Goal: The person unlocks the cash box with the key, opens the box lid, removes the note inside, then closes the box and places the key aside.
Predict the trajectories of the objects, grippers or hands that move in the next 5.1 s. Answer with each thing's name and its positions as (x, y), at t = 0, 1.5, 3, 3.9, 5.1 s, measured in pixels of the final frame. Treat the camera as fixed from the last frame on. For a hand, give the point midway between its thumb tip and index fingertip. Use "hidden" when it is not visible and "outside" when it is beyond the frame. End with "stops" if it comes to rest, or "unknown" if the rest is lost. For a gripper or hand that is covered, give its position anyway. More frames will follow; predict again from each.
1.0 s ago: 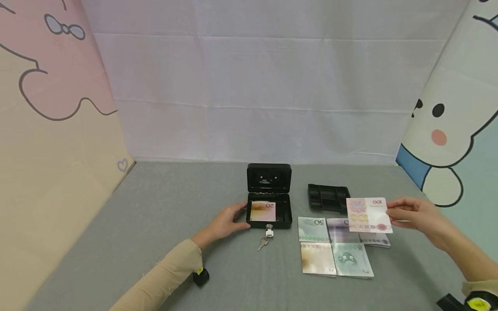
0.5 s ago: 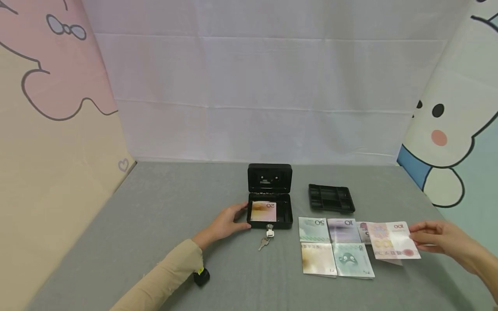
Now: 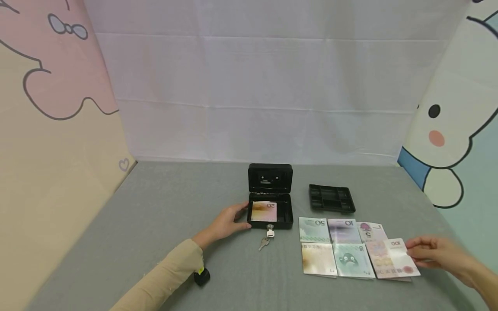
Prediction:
right hand: (405, 252) (380, 215) (274, 205) (273, 204) (270, 203)

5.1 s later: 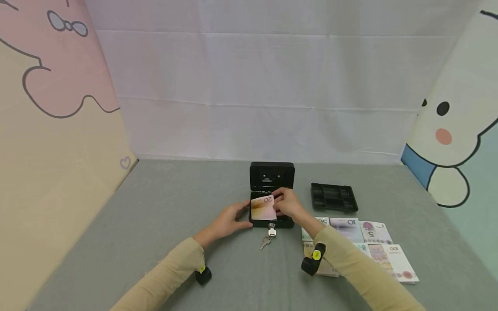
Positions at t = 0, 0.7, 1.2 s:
orange 20 banknote: (263, 208) (269, 198) (297, 199)
right hand: (271, 201) (279, 190) (307, 190)

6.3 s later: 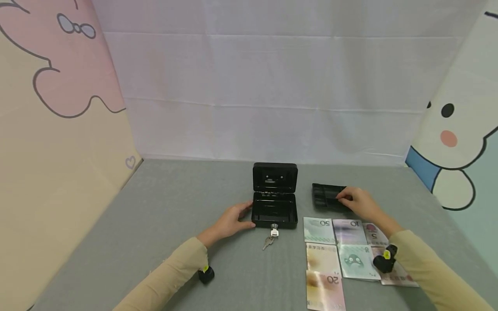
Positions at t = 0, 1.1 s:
black coin tray: (334, 198) (318, 195)
right hand: (338, 200) (322, 199)

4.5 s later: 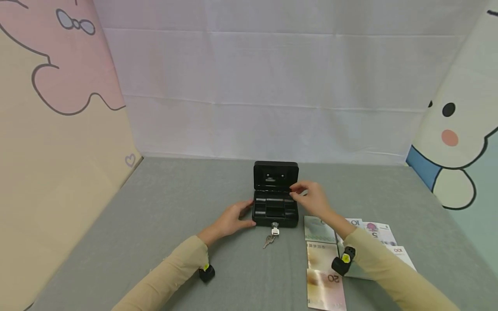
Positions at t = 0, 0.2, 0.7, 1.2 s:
right hand: (289, 192) (294, 187) (300, 176) (295, 174)

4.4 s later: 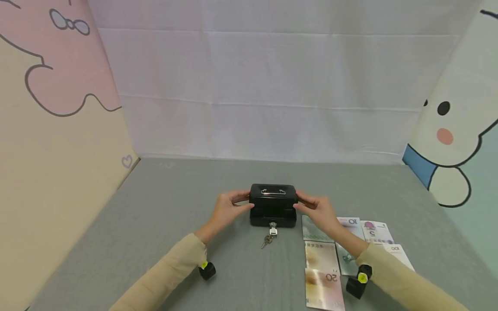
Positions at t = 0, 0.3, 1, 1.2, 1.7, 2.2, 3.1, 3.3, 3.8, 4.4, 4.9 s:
left hand: (251, 199) (251, 205) (251, 210) stops
right hand: (293, 198) (293, 205) (292, 212) (292, 212) (295, 213) (283, 231) (271, 234) stops

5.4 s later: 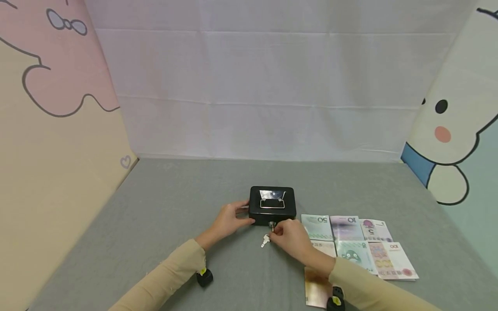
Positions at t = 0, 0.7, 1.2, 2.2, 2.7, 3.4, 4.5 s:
silver keys on a ring: (268, 236) (268, 236) (268, 236) (269, 236) (270, 239) (267, 248) (268, 251)
right hand: (271, 236) (275, 237) (275, 236) (276, 235) (277, 240) (269, 247) (276, 252)

